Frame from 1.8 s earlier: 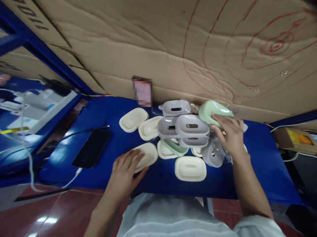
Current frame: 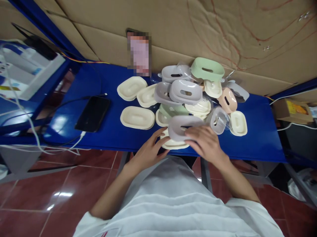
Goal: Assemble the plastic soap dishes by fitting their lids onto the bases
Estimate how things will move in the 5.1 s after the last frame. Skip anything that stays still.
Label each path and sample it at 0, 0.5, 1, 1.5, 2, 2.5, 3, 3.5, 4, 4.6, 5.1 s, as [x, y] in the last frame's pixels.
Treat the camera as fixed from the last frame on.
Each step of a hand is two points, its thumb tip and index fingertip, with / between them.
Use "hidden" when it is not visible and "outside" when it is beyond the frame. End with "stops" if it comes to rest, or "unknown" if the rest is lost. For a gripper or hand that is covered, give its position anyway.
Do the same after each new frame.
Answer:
cream soap dish base: [175, 140] hidden hidden hidden hidden hidden hidden hidden hidden [258, 134] hidden
cream soap dish base: [138, 118] [138, 118] [138, 118] [138, 118] [138, 118] [138, 118] [138, 118] [138, 118] [138, 118] [135, 118] [156, 140]
lavender slotted soap tray: [186, 128] [174, 137] [168, 142] [169, 142] [172, 141] [173, 141] [173, 143] [174, 145] [174, 147] [259, 128] [259, 128]
clear plastic lid: [204, 104] [204, 104] [202, 107] [202, 109] [207, 111] [173, 139] [173, 142] [174, 143] [174, 144] [261, 126] [261, 126]
left hand: [167, 149]/[171, 138] [164, 148]/[170, 141] [161, 152]/[163, 143] [162, 151]/[163, 143] [167, 151]/[168, 136] [168, 153]/[167, 130] [168, 154]/[170, 133] [169, 155]/[170, 132] [169, 155]/[171, 134] [144, 140]/[144, 128] [151, 157]/[161, 153]
right hand: [186, 141]/[184, 135] [173, 152]/[166, 145] [196, 117]/[193, 107] [195, 112]/[195, 103] [201, 115]/[201, 104] [176, 152]/[174, 140] [178, 154]/[178, 144] [179, 154]/[177, 142] [180, 154]/[180, 147] [239, 139]/[269, 132] [235, 133]/[241, 122]

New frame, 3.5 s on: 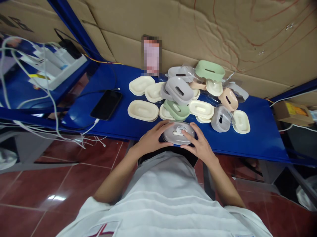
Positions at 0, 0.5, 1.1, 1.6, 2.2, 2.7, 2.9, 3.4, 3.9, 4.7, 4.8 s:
cream soap dish base: [143, 111] [143, 111] [143, 111] [161, 133] [173, 134] [172, 140] [172, 140] hidden hidden hidden hidden
green slotted soap tray: [176, 109] [176, 109] [176, 109] [176, 109] [182, 118] [173, 132] [172, 132] [178, 134] [177, 132] [200, 132] [243, 127]
lavender slotted soap tray: [178, 134] [178, 134] [259, 120] stops
clear plastic lid: [178, 132] [178, 132] [260, 118] stops
clear plastic lid: [225, 117] [225, 117] [225, 117] [225, 117] [225, 117] [225, 117] [225, 117] [223, 117] [178, 131] [201, 131] [244, 126]
left hand: [173, 144]/[175, 123] [173, 144]/[176, 125] [151, 129]/[152, 116] [156, 145]/[166, 143] [167, 142]/[167, 126] [166, 142]/[167, 136] [166, 143]/[168, 136] [172, 143]/[174, 127] [172, 144]/[170, 125] [170, 143]/[171, 124] [168, 136]/[169, 119]
right hand: [182, 145]/[182, 131] [183, 145]/[185, 135] [240, 132]/[269, 125] [237, 126]/[242, 117] [193, 132]/[188, 125] [179, 146]/[172, 139] [191, 140]/[186, 131] [218, 122]/[225, 111] [180, 145]/[175, 135] [201, 145]/[209, 135] [231, 139]/[253, 132]

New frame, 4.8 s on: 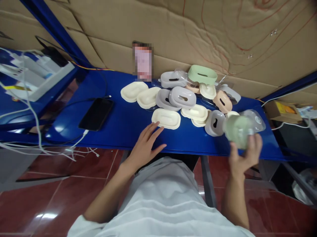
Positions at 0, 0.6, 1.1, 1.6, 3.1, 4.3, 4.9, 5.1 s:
cream soap dish base: [166, 119] [168, 124] [167, 125] [171, 134] [169, 142] hidden hidden hidden
green slotted soap tray: [239, 130] [271, 136] [257, 114] [262, 113] stops
lavender slotted soap tray: [215, 123] [215, 123] [215, 123] [218, 122] [168, 134] [167, 133] stops
clear plastic lid: [240, 128] [272, 134] [258, 113] [263, 111] stops
clear plastic lid: [180, 77] [180, 77] [180, 77] [180, 77] [180, 77] [167, 131] stops
left hand: [164, 143]/[164, 126] [159, 135]/[163, 129] [159, 135]/[163, 129] [162, 142]/[166, 140] [163, 143]/[165, 135] [164, 143]/[159, 120] [162, 143]/[160, 123] [163, 144]/[161, 124]
right hand: [228, 142]/[248, 134] [255, 136]/[276, 134] [250, 115]/[267, 114] [208, 128]/[214, 122] [191, 89]/[190, 80] [170, 146]/[164, 133] [168, 146]/[159, 136] [168, 146]/[159, 137]

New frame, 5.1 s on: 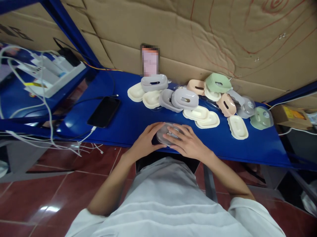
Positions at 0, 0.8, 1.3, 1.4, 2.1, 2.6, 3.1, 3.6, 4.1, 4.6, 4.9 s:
cream soap dish base: [196, 113] [196, 113] [196, 113] [196, 113] [177, 127] [173, 134] [170, 137] [173, 138] [173, 138] hidden hidden
cream soap dish base: hidden hidden hidden hidden [188, 95] [188, 95] [188, 95] [188, 95] [189, 101] [187, 109] [187, 109]
lavender slotted soap tray: [169, 134] [197, 133] [257, 129] [256, 129] [259, 131] stops
lavender slotted soap tray: [185, 99] [185, 99] [185, 99] [185, 99] [185, 99] [182, 124] [171, 130] [172, 130] stops
clear plastic lid: [170, 132] [198, 132] [258, 128] [257, 127] [260, 130] stops
clear plastic lid: hidden hidden hidden hidden [182, 90] [182, 90] [182, 90] [182, 90] [188, 97] [174, 128] [172, 130]
left hand: [166, 144]/[165, 124] [167, 143]/[168, 127] [168, 143]/[170, 133] [167, 141]/[169, 131] [171, 140]/[174, 133] [164, 141]/[165, 127] [164, 141]/[168, 137] [165, 141]/[168, 137] [164, 141]/[168, 137] [166, 141]/[163, 124] [165, 141]/[165, 125]
right hand: [171, 146]/[163, 136] [197, 144]/[200, 133] [251, 129]/[259, 125] [250, 127]/[256, 121] [181, 132]/[176, 127] [185, 133]/[180, 125] [178, 143]/[169, 138] [194, 103]/[188, 94] [184, 100]/[184, 92] [171, 141]/[168, 130] [168, 146]/[160, 137]

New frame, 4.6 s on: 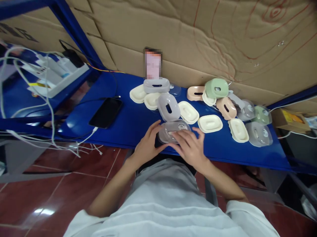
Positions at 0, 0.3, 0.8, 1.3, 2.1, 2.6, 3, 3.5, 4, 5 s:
cream soap dish base: [239, 130] [239, 130] [239, 130] [239, 130] [239, 130] [237, 128] [218, 141] [185, 130] [182, 126] hidden
lavender slotted soap tray: [174, 133] [174, 134] [172, 133] [172, 134] [256, 107] stops
lavender slotted soap tray: [169, 107] [169, 107] [169, 107] [169, 107] [169, 107] [169, 107] [169, 107] [184, 99] [184, 113] [184, 115]
clear plastic lid: [176, 130] [174, 132] [172, 132] [172, 133] [258, 106] stops
left hand: [167, 143]/[164, 126] [166, 143]/[167, 128] [167, 144]/[165, 126] [166, 144]/[166, 127] [166, 144]/[170, 133] [170, 142]/[176, 134] [179, 127]/[188, 125] [178, 115]/[182, 111] [173, 131]/[179, 128] [174, 129]/[178, 128]
right hand: [173, 143]/[169, 133] [169, 148]/[161, 139] [177, 142]/[170, 132] [177, 146]/[171, 135] [249, 108]/[267, 104] [235, 128]/[241, 125] [214, 151]/[213, 146] [189, 142]/[186, 140] [188, 130]/[184, 123] [185, 135]/[182, 125]

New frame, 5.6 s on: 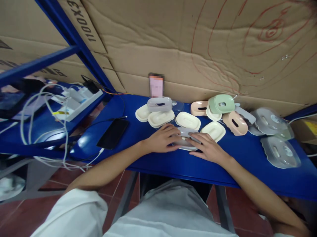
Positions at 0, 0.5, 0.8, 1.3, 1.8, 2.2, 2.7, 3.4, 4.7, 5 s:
cream soap dish base: [161, 118] [162, 118] [161, 120] [161, 120] [161, 120] [161, 120] [161, 120] [161, 120] [165, 126] [165, 125]
lavender slotted soap tray: [186, 138] [183, 139] [183, 139] [184, 141] [181, 147] [187, 146] [187, 145] [183, 142] [296, 125] [288, 124]
clear plastic lid: [164, 126] [164, 126] [159, 128] [163, 128] [153, 138] [157, 139] [186, 143] [183, 141] [297, 123] [289, 122]
left hand: [179, 145]/[181, 141] [161, 115]/[159, 108] [167, 130]/[159, 131] [167, 135]/[164, 138] [155, 147]/[151, 136] [150, 148]/[150, 137] [177, 153]/[185, 143] [177, 153]/[185, 139] [170, 133]/[171, 129] [171, 129]/[170, 124]
right hand: [190, 152]/[186, 141] [190, 150]/[186, 142] [190, 149]/[187, 144] [188, 156]/[187, 146] [187, 158]/[183, 147] [188, 158]/[190, 138] [190, 159]/[187, 138] [187, 156]/[184, 138] [287, 127]/[307, 123] [301, 128]/[300, 121]

